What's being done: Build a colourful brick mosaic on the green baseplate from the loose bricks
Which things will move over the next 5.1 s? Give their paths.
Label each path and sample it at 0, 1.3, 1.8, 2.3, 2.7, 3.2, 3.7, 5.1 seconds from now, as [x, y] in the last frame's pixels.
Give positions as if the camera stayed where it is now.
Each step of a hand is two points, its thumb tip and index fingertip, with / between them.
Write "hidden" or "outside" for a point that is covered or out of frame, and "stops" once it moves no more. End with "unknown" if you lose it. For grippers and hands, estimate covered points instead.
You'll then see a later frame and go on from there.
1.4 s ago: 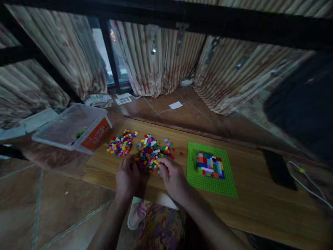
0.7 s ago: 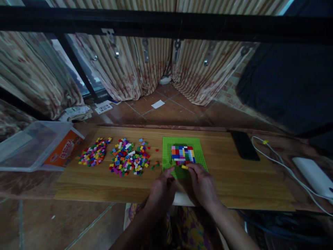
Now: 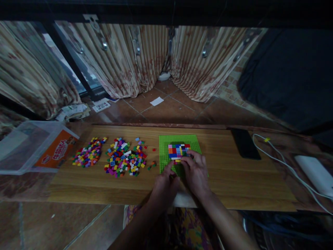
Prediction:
long red brick: hidden hidden hidden hidden hidden hidden [143, 156] [178, 165]
left hand: [177, 178]/[175, 162] [179, 178]/[177, 161] [177, 177]/[175, 161] [172, 181]/[172, 166] [150, 179]/[153, 171] [140, 182]/[142, 174] [139, 182]/[143, 175] [173, 167]/[174, 166]
right hand: [183, 161]/[181, 160] [182, 157]/[190, 149] [193, 158]/[191, 153] [190, 155]/[192, 147] [166, 148]/[170, 138] [148, 159]/[147, 155] [148, 157]/[147, 157] [184, 166]/[181, 164]

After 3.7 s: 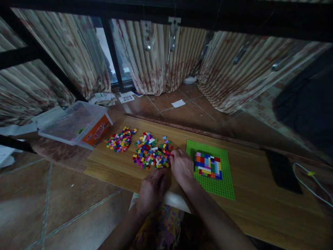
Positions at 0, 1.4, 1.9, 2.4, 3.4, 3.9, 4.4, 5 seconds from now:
long red brick: [169, 154] [204, 173] stops
left hand: [165, 178]/[168, 173] [200, 173]/[200, 172] [201, 172]/[201, 172] [200, 172]/[200, 172] [186, 179]/[190, 174] [161, 183]/[164, 177] [162, 181]/[164, 175] [167, 181]/[168, 171]
right hand: [173, 156]/[172, 156] [213, 175]/[209, 172] [217, 171]/[221, 165] [211, 170]/[220, 163] [224, 170]/[227, 164] [177, 175]/[173, 172] [169, 166]/[166, 164] [172, 171]/[168, 166]

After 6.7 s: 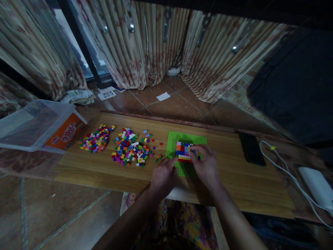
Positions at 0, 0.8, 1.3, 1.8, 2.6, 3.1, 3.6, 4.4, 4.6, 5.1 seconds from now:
small lime green brick: hidden hidden hidden hidden [149, 164] [146, 181] [154, 165] hidden hidden hidden
left hand: [175, 169]/[178, 159] [175, 170]/[178, 159] [152, 181]/[156, 172] [141, 180]/[146, 174] [141, 178]/[145, 172] [144, 183]/[144, 190] [134, 178]/[135, 183] [120, 167]/[120, 165] [121, 165]/[119, 161] [117, 170]/[116, 160]
right hand: [190, 151]/[190, 150] [183, 155]/[191, 145] [181, 166]/[179, 160] [147, 161]/[143, 158] [150, 164]/[148, 162] [148, 184]/[144, 182] [155, 167]/[152, 165] [151, 157]/[147, 151] [145, 160]/[140, 153] [150, 173]/[146, 171]

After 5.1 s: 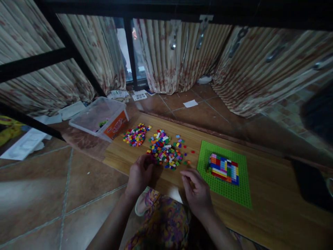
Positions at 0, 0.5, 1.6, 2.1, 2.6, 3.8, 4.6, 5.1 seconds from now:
magenta brick: [152, 158] [152, 157] [154, 153] [192, 167] [210, 168] hidden hidden hidden
left hand: [151, 165]/[151, 156] [153, 160]/[154, 153] [154, 157]/[153, 155] [196, 171]/[193, 166] [213, 169]/[211, 167] [219, 170]/[213, 166] [208, 164]/[206, 162] [175, 173]/[176, 166]
right hand: [185, 177]/[180, 174] [181, 183]/[175, 182] [186, 185]/[180, 184] [216, 189]/[209, 184] [262, 182]/[255, 178] [237, 167]/[237, 162] [251, 156]/[243, 150] [206, 156]/[208, 147]

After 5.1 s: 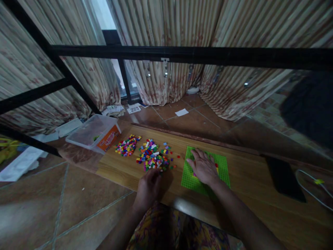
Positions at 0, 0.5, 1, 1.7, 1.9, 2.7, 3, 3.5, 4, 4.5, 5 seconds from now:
small golden yellow brick: hidden hidden hidden hidden hidden [142, 144] [156, 158] [161, 186] [168, 211] [169, 207] [166, 200]
left hand: [161, 177]/[161, 171] [149, 161]/[140, 150] [149, 161]/[144, 150] [147, 160]/[144, 150] [146, 160]/[143, 150] [148, 160]/[142, 150] [146, 159]/[142, 149] [160, 189]/[160, 187] [166, 214]/[165, 207] [172, 210]/[168, 204] [160, 198]/[158, 196]
right hand: [189, 159]/[192, 151] [161, 154]/[168, 145] [162, 142]/[165, 137] [143, 143]/[142, 143] [146, 141]/[144, 141] [144, 144]/[141, 143] [155, 161]/[152, 157] [159, 193]/[160, 185] [171, 213]/[169, 213] [170, 208]/[171, 209] [166, 191]/[166, 194]

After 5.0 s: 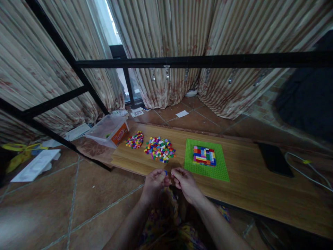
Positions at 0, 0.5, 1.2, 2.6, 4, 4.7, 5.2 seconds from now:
small golden yellow brick: [172, 176] [172, 157] hidden hidden hidden hidden hidden
long light blue brick: hidden hidden hidden hidden [179, 180] [204, 162] [198, 146]
left hand: [167, 172]/[166, 174] [157, 164]/[158, 162] [157, 162]/[158, 159] [156, 162]/[158, 160] [181, 184]/[181, 180] [200, 161]/[201, 159] [195, 143]/[197, 146]
right hand: [172, 169]/[172, 173] [170, 159]/[168, 157] [160, 142]/[157, 142] [155, 143]/[154, 143] [182, 179]/[180, 179] [208, 164]/[204, 164] [202, 145]/[199, 146]

